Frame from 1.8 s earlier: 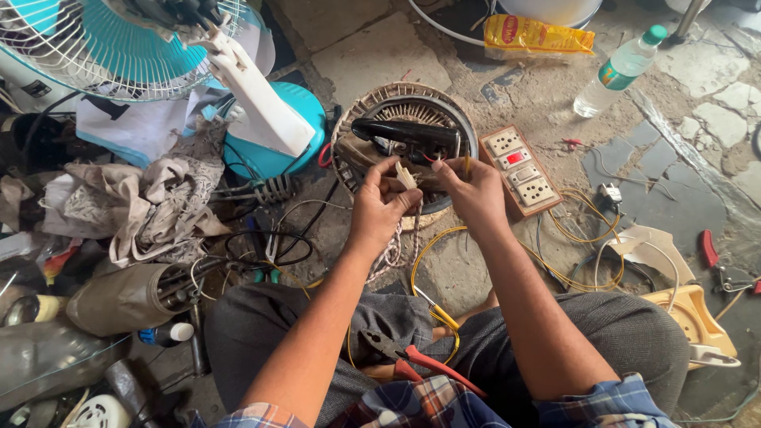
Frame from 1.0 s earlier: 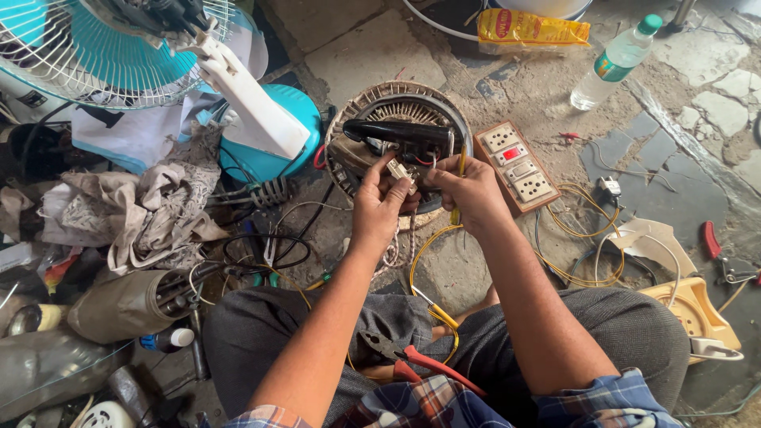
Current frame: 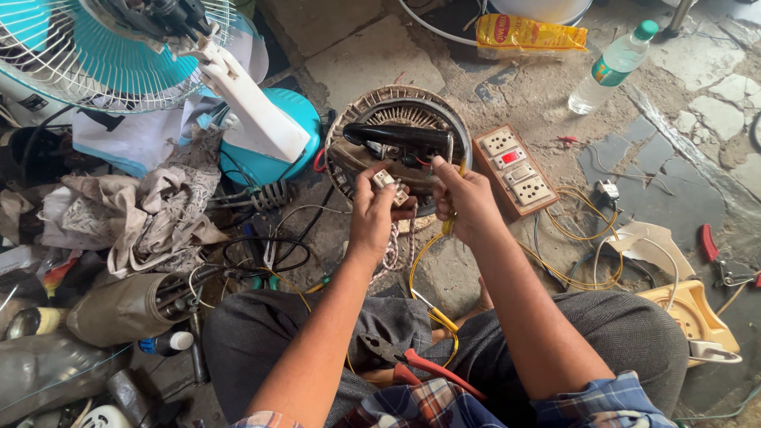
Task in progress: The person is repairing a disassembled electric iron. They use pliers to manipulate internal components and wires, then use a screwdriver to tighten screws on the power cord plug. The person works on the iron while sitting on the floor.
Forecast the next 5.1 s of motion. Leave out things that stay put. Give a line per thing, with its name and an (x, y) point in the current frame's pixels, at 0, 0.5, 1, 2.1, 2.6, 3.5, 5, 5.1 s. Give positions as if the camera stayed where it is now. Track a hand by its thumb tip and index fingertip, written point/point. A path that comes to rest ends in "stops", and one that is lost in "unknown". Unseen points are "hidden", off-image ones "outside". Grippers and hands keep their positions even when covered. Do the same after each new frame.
white ceramic terminal block on braided cord: (390, 187) hidden hidden hidden (399, 201) (414, 190) (418, 183) (418, 183)
left hand: (393, 186)/(389, 165) (427, 184)/(423, 182) (415, 184)/(416, 178) (430, 181)/(424, 184) (402, 196)/(399, 177) (411, 185)/(413, 169) (415, 174)/(417, 161) (415, 175)/(417, 162)

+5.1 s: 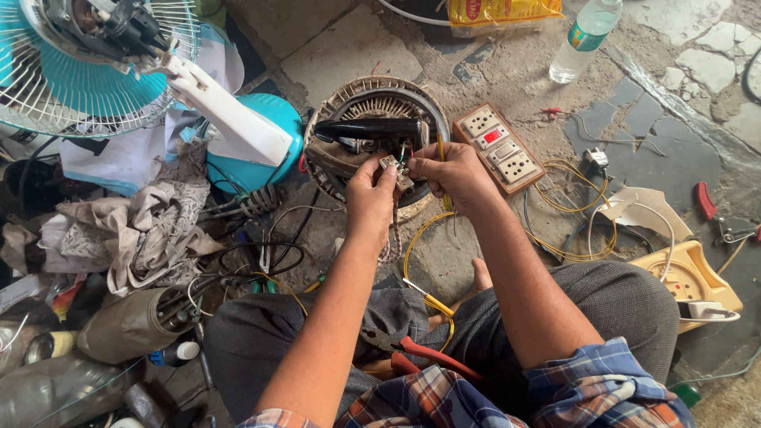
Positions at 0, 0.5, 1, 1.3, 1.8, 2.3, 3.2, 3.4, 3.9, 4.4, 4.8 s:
yellow screwdriver: (445, 176) (445, 176) (445, 175) (444, 173) (444, 173) (444, 172) (438, 176) (439, 176) (429, 164) (434, 169) (434, 169)

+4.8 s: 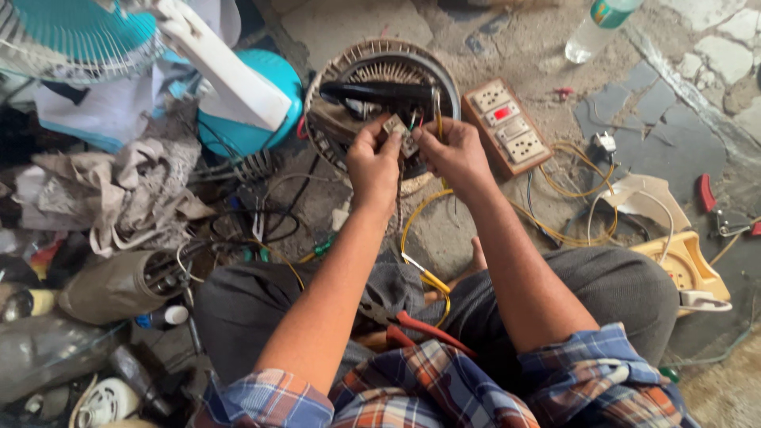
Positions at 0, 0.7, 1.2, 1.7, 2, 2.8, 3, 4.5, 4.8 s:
yellow screwdriver: (441, 143) (439, 146) (446, 145) (492, 103) (464, 129) (454, 117) (451, 118) (431, 122) (431, 125)
right hand: (415, 130)/(420, 141) (412, 129)/(417, 137) (430, 129)/(427, 128) (495, 120)/(488, 111) (472, 135)/(478, 119) (453, 119)/(473, 80) (446, 119)/(467, 76) (431, 126)/(437, 78) (436, 128)/(441, 78)

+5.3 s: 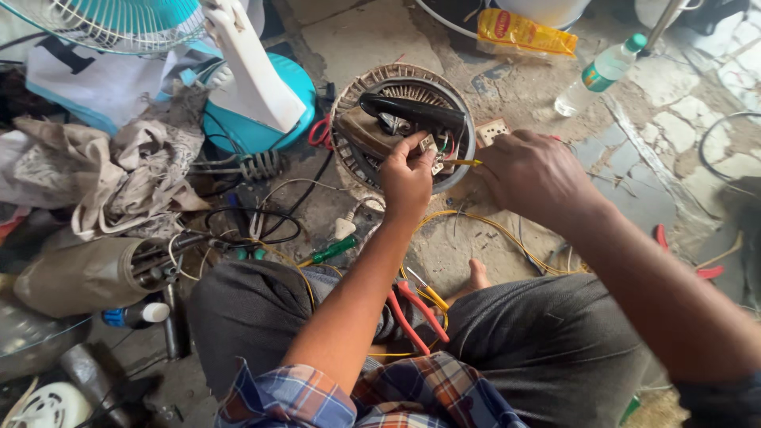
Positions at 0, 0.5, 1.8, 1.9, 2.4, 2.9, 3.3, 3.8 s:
white ceramic terminal block on braided cord: (432, 153) (432, 151) (433, 155) (432, 156) (426, 161) (428, 162) (429, 164) (447, 171)
yellow screwdriver: (472, 163) (461, 161) (491, 158) (492, 170) (477, 149) (475, 152) (474, 151) (468, 155)
left hand: (434, 151)/(427, 136) (436, 150)/(429, 134) (432, 153)/(425, 139) (430, 155)/(423, 141) (426, 163)/(418, 149) (424, 156)/(421, 143) (423, 156)/(421, 146) (436, 156)/(431, 144)
right hand: (480, 176)/(485, 165) (469, 168)/(482, 167) (477, 162)/(480, 162) (467, 158)/(466, 164) (448, 147)/(454, 155) (449, 149)/(450, 158) (455, 153)/(457, 148) (456, 155)/(455, 143)

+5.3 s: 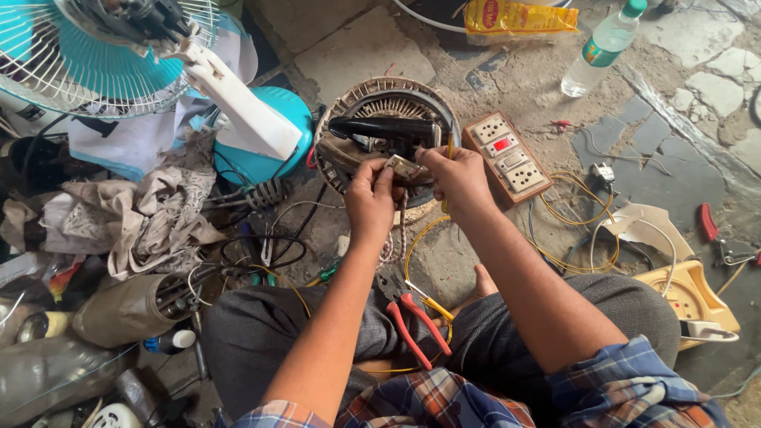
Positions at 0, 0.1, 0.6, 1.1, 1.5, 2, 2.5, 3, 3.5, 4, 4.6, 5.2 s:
yellow screwdriver: (448, 176) (448, 177) (447, 175) (445, 174) (445, 173) (443, 159) (444, 158) (424, 196) (419, 188) (418, 179) (427, 182) (421, 179)
right hand: (420, 150)/(426, 162) (421, 152)/(427, 163) (421, 151)/(422, 161) (420, 149)/(423, 159) (419, 149)/(421, 160) (415, 154)/(419, 162) (439, 166)/(437, 150) (425, 207)/(420, 185) (427, 201)/(417, 183) (433, 193)/(430, 185) (418, 192)/(430, 177) (417, 187)/(430, 178)

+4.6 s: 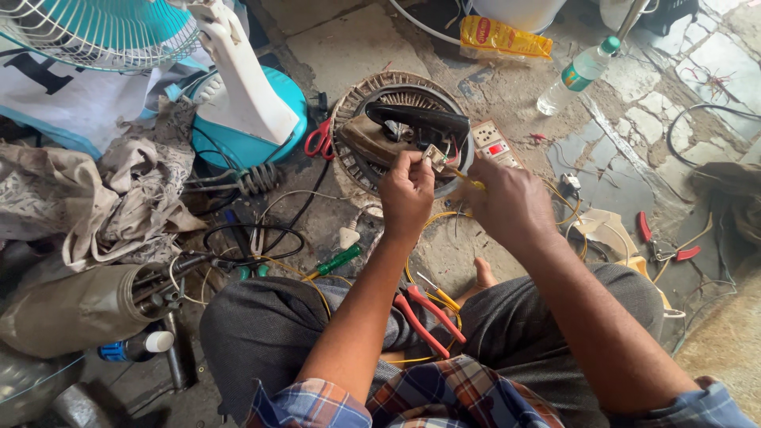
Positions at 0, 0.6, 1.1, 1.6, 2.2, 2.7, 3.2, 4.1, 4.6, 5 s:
white ceramic terminal block on braided cord: (434, 158) (434, 155) (432, 153) (433, 153) (435, 153) (420, 148) (428, 147) (442, 153) (455, 143) (446, 152)
yellow screwdriver: (471, 181) (466, 178) (470, 179) (463, 175) (468, 181) (471, 177) (457, 156) (454, 147) (473, 154) (491, 149)
electric iron with black handle: (408, 130) (408, 130) (408, 130) (408, 130) (408, 130) (408, 130) (408, 130) (396, 139) (408, 136) (423, 152)
left hand: (427, 161)/(424, 161) (428, 159)/(425, 159) (430, 158)/(427, 159) (429, 156)/(425, 155) (430, 156)/(426, 154) (420, 151)/(415, 157) (436, 162)/(424, 134) (455, 162)/(438, 157) (453, 159)/(447, 130) (446, 162)/(440, 125)
right hand: (464, 189)/(471, 177) (464, 184)/(471, 178) (465, 188)/(470, 182) (467, 183)/(466, 191) (469, 177)/(454, 188) (452, 177)/(461, 161) (441, 159)/(456, 123) (458, 159)/(450, 128) (450, 151)/(455, 128) (471, 152)/(479, 130)

